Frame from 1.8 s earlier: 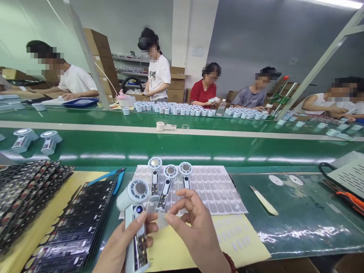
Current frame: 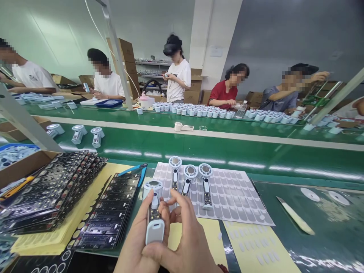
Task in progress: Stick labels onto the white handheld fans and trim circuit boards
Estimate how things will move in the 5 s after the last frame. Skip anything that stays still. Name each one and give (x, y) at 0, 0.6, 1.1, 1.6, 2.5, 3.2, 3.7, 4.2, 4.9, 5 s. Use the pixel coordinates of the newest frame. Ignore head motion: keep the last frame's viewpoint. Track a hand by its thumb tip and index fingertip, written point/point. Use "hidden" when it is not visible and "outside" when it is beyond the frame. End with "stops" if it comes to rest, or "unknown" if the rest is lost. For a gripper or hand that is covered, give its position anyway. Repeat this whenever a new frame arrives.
pale blue handheld fan: (154, 212) (153, 222) (153, 229) (154, 230) hidden (177, 195) (169, 141) (175, 140) (179, 144) (179, 144)
pale blue handheld fan: (175, 174) (175, 174) (175, 174) (175, 174) (175, 174) (175, 174) (175, 174) (175, 174) (152, 188) (148, 199)
right hand: (147, 250)/(166, 193) (224, 234)/(219, 231) (184, 248)/(182, 249) (177, 257)/(178, 255) (172, 238)/(174, 239) (192, 208)/(191, 212) (259, 190)/(251, 175) (251, 182)/(244, 174) (251, 182)/(247, 174) (251, 181)/(248, 174)

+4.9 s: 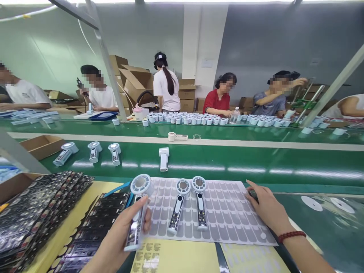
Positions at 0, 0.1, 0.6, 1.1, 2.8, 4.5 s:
pale blue handheld fan: (137, 212) (133, 226) (139, 242) (141, 245) (121, 258) (169, 154)
left hand: (152, 197)/(150, 209) (145, 207)/(147, 214) (143, 230)/(150, 221) (151, 224)/(151, 226) (149, 249)/(146, 238) (166, 155)/(164, 154)
right hand: (249, 193)/(245, 184) (249, 193)/(245, 184) (217, 218)/(218, 201) outside/(156, 236) (160, 247)/(163, 258) (258, 206)/(251, 188)

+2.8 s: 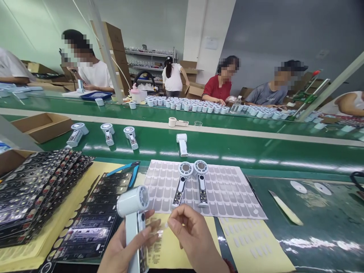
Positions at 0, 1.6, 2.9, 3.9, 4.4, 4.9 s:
pale blue handheld fan: (135, 226) (174, 137) (188, 144) stops
pale blue handheld fan: (181, 184) (181, 184) hidden (157, 210) (155, 209) (138, 216)
left hand: (156, 221)/(151, 212) (168, 139)/(165, 138) unknown
right hand: (167, 219)/(169, 228) (252, 187)/(247, 173) (226, 205)/(224, 185) (169, 236)/(170, 203) (165, 239)/(166, 200) (171, 214)/(171, 213)

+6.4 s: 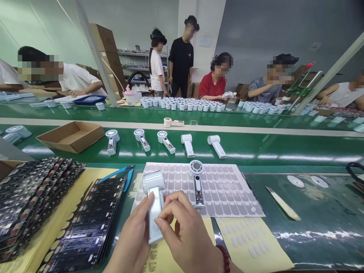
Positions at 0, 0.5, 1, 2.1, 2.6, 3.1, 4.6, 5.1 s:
pale blue handheld fan: (155, 205) (153, 141) (166, 138) (185, 148) stops
pale blue handheld fan: (166, 141) (166, 141) hidden (165, 183) stops
pale blue handheld fan: (142, 140) (142, 140) (142, 140) hidden hidden (136, 223) stops
left hand: (155, 197)/(158, 191) (159, 159)/(157, 156) (165, 145)/(163, 145) unknown
right hand: (163, 221)/(162, 227) (173, 155)/(177, 142) unknown

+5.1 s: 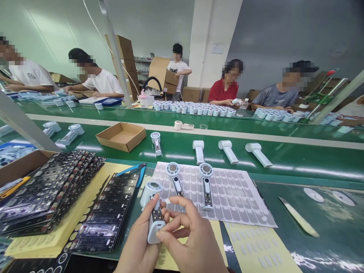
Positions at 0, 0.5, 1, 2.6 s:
pale blue handheld fan: (154, 212) (155, 220) (141, 232) (170, 176)
left hand: (160, 200)/(159, 202) (160, 207)/(160, 203) (154, 229)/(153, 218) (170, 167)/(172, 162)
right hand: (161, 238)/(164, 203) (148, 243)/(170, 187) (169, 230)/(167, 240) (173, 186)/(186, 165)

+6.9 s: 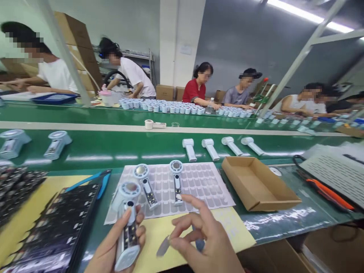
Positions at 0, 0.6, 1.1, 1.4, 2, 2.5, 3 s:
pale blue handheld fan: hidden (118, 226) (115, 230) (113, 235) (103, 250) (117, 231) (126, 215)
right hand: (176, 236)/(180, 196) (132, 257)/(133, 202) (121, 262)/(122, 203) (115, 245)/(140, 187) (140, 257)/(134, 265) (124, 258)/(123, 262) (130, 239)/(129, 243)

